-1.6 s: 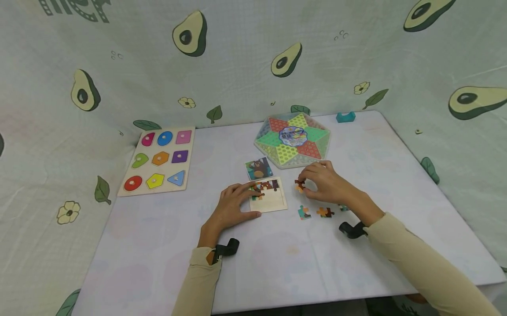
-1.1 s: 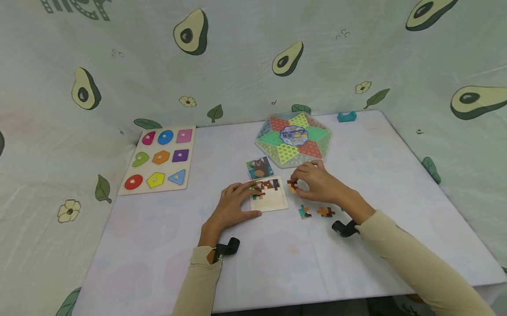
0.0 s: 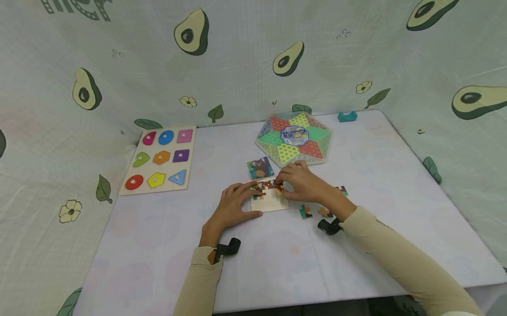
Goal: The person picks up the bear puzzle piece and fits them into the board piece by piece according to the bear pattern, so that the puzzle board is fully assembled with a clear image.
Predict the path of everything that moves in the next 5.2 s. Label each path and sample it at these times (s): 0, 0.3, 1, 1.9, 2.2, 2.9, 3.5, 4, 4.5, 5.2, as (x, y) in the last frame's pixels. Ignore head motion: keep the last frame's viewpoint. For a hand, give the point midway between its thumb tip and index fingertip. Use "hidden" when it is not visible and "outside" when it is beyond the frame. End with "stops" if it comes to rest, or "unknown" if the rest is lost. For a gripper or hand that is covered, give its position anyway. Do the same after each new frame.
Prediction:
brown and orange puzzle piece: (280, 188) (276, 188) (270, 192) stops
right hand: (281, 190) (278, 191) (272, 192) (270, 196) (269, 196) (278, 192) (322, 185) (342, 188) (349, 191) (348, 192)

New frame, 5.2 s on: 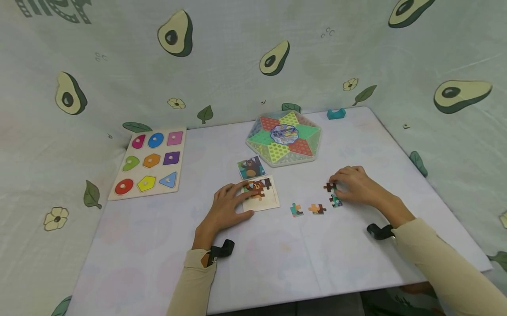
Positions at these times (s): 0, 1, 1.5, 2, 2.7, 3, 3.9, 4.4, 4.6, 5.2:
dark brown and purple puzzle piece: (330, 187) (319, 180) (311, 179) (301, 179) (290, 179) (286, 180) (275, 183) (271, 187) stops
right hand: (337, 188) (327, 183) (318, 181) (307, 182) (295, 183) (291, 183) (280, 186) (274, 190) (273, 191) (271, 193)

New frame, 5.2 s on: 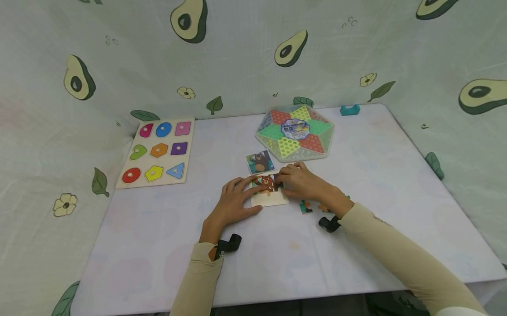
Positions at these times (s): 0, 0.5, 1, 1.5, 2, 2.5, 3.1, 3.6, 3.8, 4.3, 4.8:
teal and orange corner puzzle piece: (306, 206) (306, 206) (306, 206) (306, 206) (306, 207) (306, 203) (304, 196) (302, 193) (299, 192) (292, 192) (284, 193)
right hand: (281, 189) (279, 191) (290, 190) (309, 202) (308, 212) (311, 208) (310, 200) (306, 198) (304, 198) (296, 197) (287, 196)

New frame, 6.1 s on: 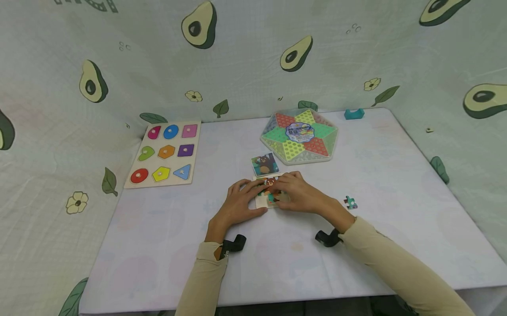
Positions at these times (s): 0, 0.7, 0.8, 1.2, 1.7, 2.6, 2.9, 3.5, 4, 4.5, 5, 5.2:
teal and orange corner puzzle piece: (273, 198) (265, 199) stops
peach and brown edge puzzle piece: (332, 212) (332, 212) (332, 212) (332, 212) (332, 212) (332, 212) (332, 212) (332, 208) (329, 205) (321, 197) (313, 194) (311, 194)
right hand: (275, 200) (267, 201) (266, 201) (266, 205) (268, 204) (321, 200) (329, 207) (336, 212) (335, 209) (326, 201) (318, 199) (316, 198)

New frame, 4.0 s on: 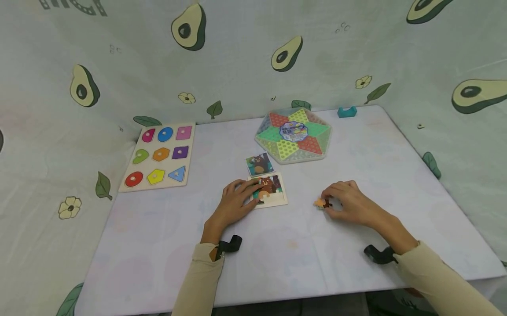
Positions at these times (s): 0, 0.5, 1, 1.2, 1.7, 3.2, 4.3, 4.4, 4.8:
peach and brown edge puzzle piece: (322, 203) (314, 195) (306, 193) (304, 192) (297, 191) (275, 194) (267, 197) stops
right hand: (329, 207) (320, 199) (311, 197) (309, 196) (301, 195) (278, 197) (271, 200) (270, 201) (271, 205)

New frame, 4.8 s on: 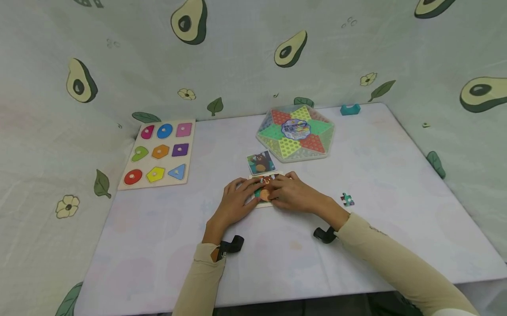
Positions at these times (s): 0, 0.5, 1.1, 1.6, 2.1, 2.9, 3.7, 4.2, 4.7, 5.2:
green and teal corner puzzle piece: (347, 199) (347, 199) (347, 199) (347, 199) (348, 200) (339, 195) (326, 189) (319, 189) (310, 188) (301, 190)
right hand: (273, 204) (296, 193) (330, 196) (346, 200) (353, 203) (346, 197) (332, 192) (324, 192) (316, 192) (305, 193)

